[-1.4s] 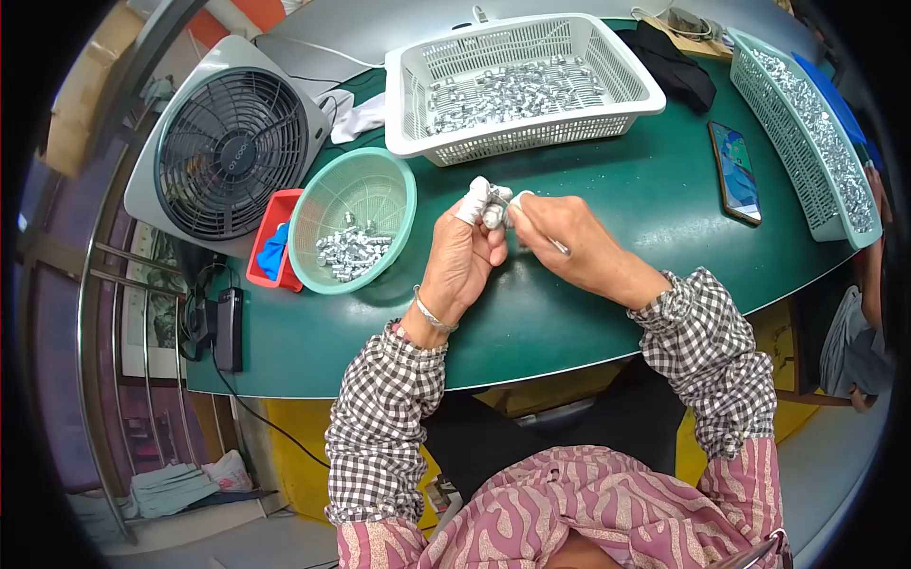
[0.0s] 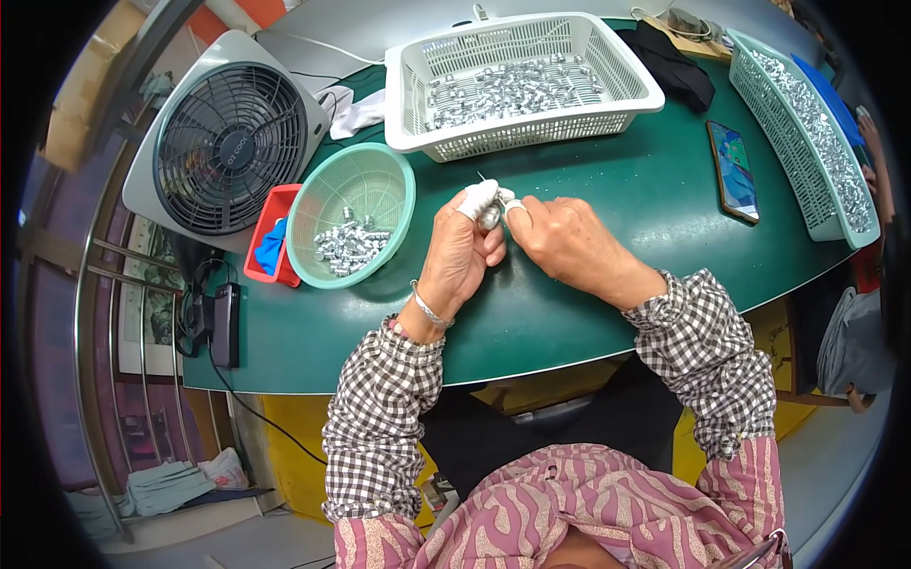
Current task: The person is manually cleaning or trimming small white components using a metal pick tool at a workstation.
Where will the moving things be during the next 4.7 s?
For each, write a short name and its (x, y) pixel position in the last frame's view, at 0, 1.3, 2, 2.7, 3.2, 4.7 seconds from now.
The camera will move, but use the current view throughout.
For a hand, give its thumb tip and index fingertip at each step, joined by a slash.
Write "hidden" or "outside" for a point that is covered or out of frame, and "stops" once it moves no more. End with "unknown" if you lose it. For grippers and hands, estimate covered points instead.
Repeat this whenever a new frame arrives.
metal pick tool: (508, 208) (507, 202) (544, 187) (531, 212) (534, 214) (549, 199)
small silvery-white component: (495, 199) (490, 194) (464, 181) (464, 189) (470, 189) (491, 204)
left hand: (484, 188)/(505, 197) (483, 184)/(508, 191) (451, 177)/(472, 171) (448, 181)/(469, 182) (455, 184)/(475, 181) (487, 193)/(488, 195)
right hand: (521, 223)/(535, 228) (515, 217)/(527, 217) (531, 179)/(527, 211) (516, 207)/(524, 235) (515, 208)/(525, 236) (528, 196)/(535, 223)

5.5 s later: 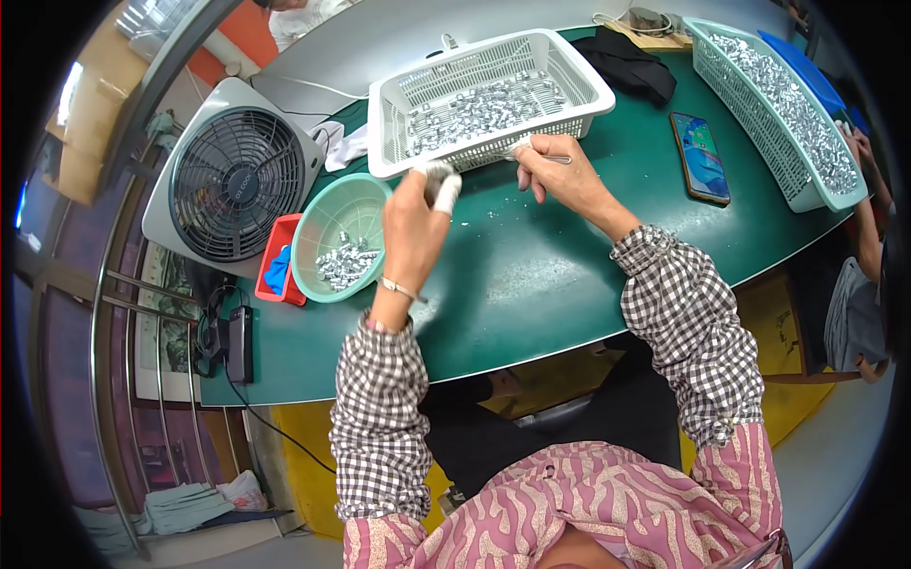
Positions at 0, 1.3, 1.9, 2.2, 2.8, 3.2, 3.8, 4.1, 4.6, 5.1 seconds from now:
metal pick tool: (534, 156) (516, 179) (500, 214) (500, 224) (498, 225) (494, 227) (493, 231) (485, 234) stops
left hand: (457, 187)/(446, 182) (387, 210)/(389, 201) (434, 208)/(451, 203) (434, 209)/(447, 202) (443, 212)/(449, 204) (446, 211)/(450, 204) (445, 206)/(468, 204) (448, 206)/(473, 208) (453, 207)/(476, 208) (456, 205)/(478, 204)
right hand: (518, 151)/(528, 179) (503, 176)/(511, 195) (488, 209)/(501, 214) (486, 222)/(503, 226) (486, 227)/(503, 228) (483, 228)/(503, 229) (482, 230)/(501, 233) (489, 241)/(500, 241) (474, 227)/(486, 229) (478, 235)/(497, 232)

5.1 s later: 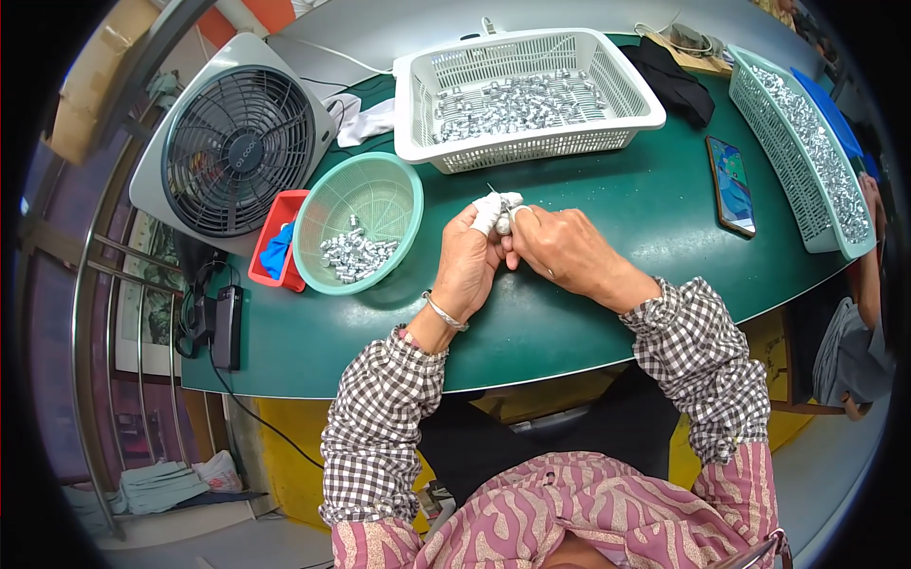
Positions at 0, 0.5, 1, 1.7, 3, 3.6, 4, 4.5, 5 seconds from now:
metal pick tool: (521, 230) (552, 199) (544, 212) (520, 243) (547, 213) (521, 242) stops
right hand: (512, 238)/(533, 237) (533, 194)/(520, 228) (523, 206)/(518, 236) (525, 249)/(533, 247) (527, 202)/(523, 236) (513, 243)/(528, 244) (519, 245)/(533, 247) stops

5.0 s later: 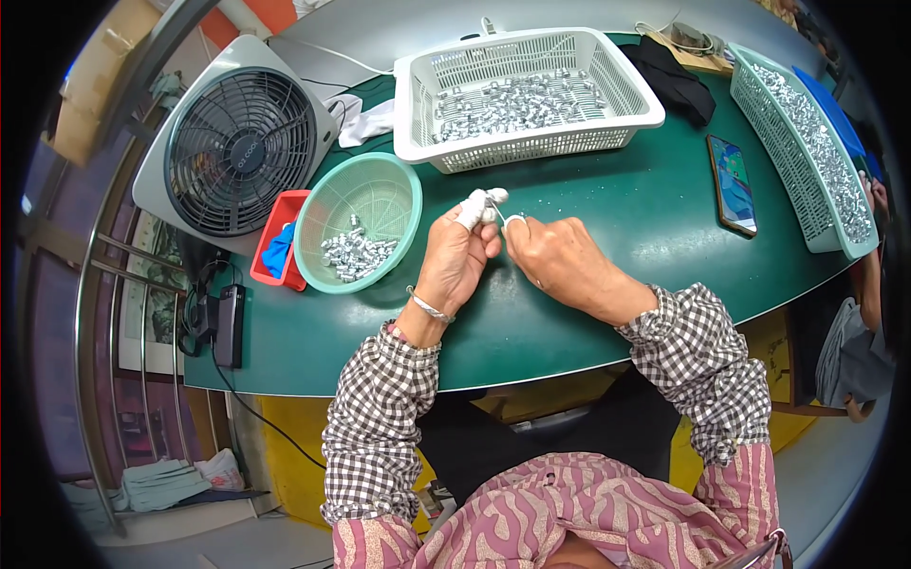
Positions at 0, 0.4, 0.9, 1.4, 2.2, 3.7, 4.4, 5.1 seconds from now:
metal pick tool: (515, 239) (515, 235) (532, 222) (535, 218) (528, 231) (520, 234) (560, 202) (555, 197)
small silvery-white component: (490, 203) (488, 200) (472, 192) (472, 192) (468, 198) (485, 214) hidden hidden
left hand: (478, 196)/(503, 199) (476, 195)/(500, 187) (464, 194)/(490, 182) (458, 193)/(477, 183) (453, 196)/(471, 194) (481, 205)/(488, 210) (476, 201)/(476, 209) (502, 171)/(489, 163)
right hand: (521, 244)/(529, 244) (510, 239)/(525, 242) (515, 214)/(514, 241) (523, 209)/(522, 235) (514, 226)/(524, 244) (514, 241)/(535, 242) (533, 199)/(535, 223) (541, 190)/(535, 204)

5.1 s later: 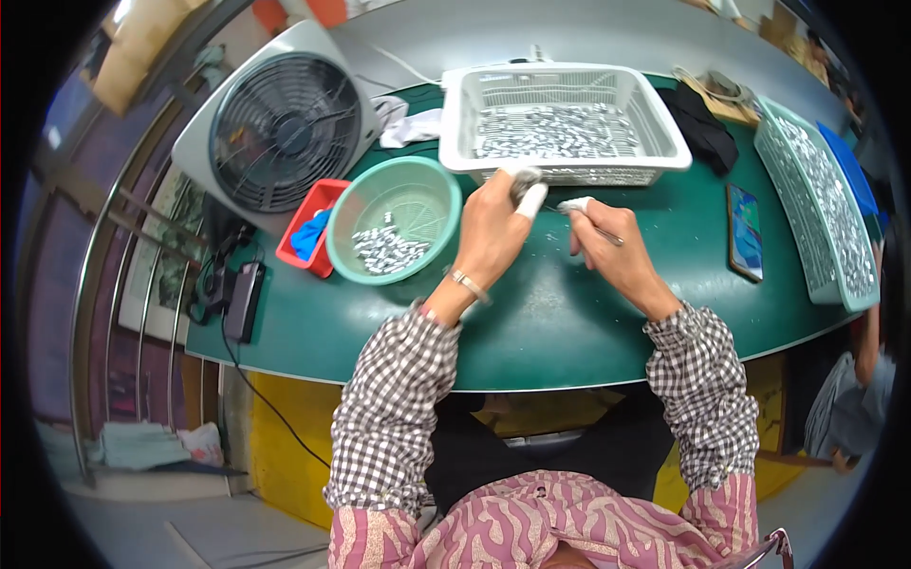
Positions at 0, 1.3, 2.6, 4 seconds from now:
metal pick tool: (585, 223) (587, 225) (573, 250) (565, 251)
small silvery-white component: hidden (513, 211) (527, 226) (521, 220)
left hand: (539, 192)/(528, 182) (497, 215)/(507, 206) (513, 226)/(522, 214) (512, 220)/(524, 216)
right hand: (573, 215)/(566, 227) (577, 218)/(565, 221) (555, 245)/(565, 257) (548, 251)/(558, 260)

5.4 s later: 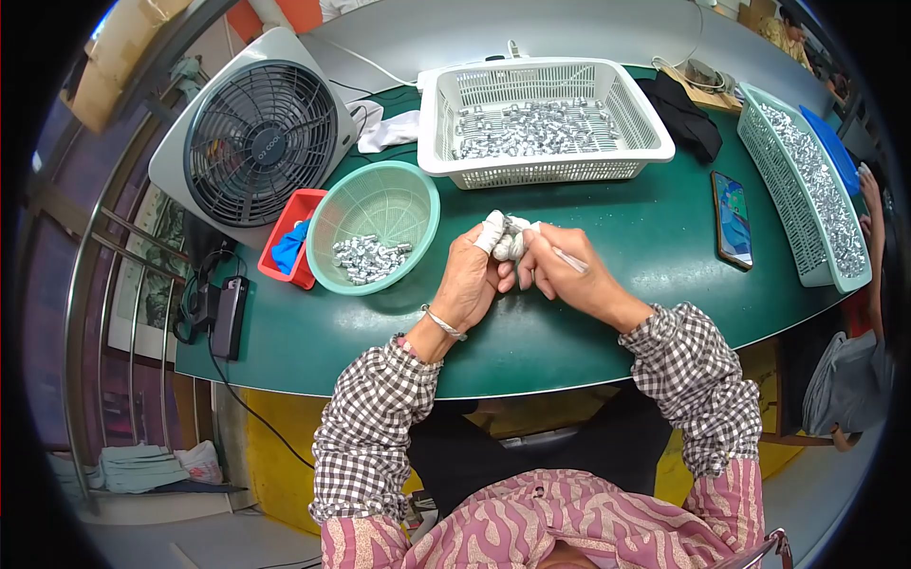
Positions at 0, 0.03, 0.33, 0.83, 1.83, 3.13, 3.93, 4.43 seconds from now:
metal pick tool: (545, 245) (549, 239) (529, 254) (528, 255) (525, 251) (543, 241) (536, 241) (528, 254)
right hand: (521, 248)/(531, 260) (523, 244)/(532, 258) (519, 255)/(529, 263) (519, 261)/(529, 265) (527, 263)/(538, 261) (528, 228)/(531, 261) (520, 235)/(528, 253) (519, 250)/(535, 255)

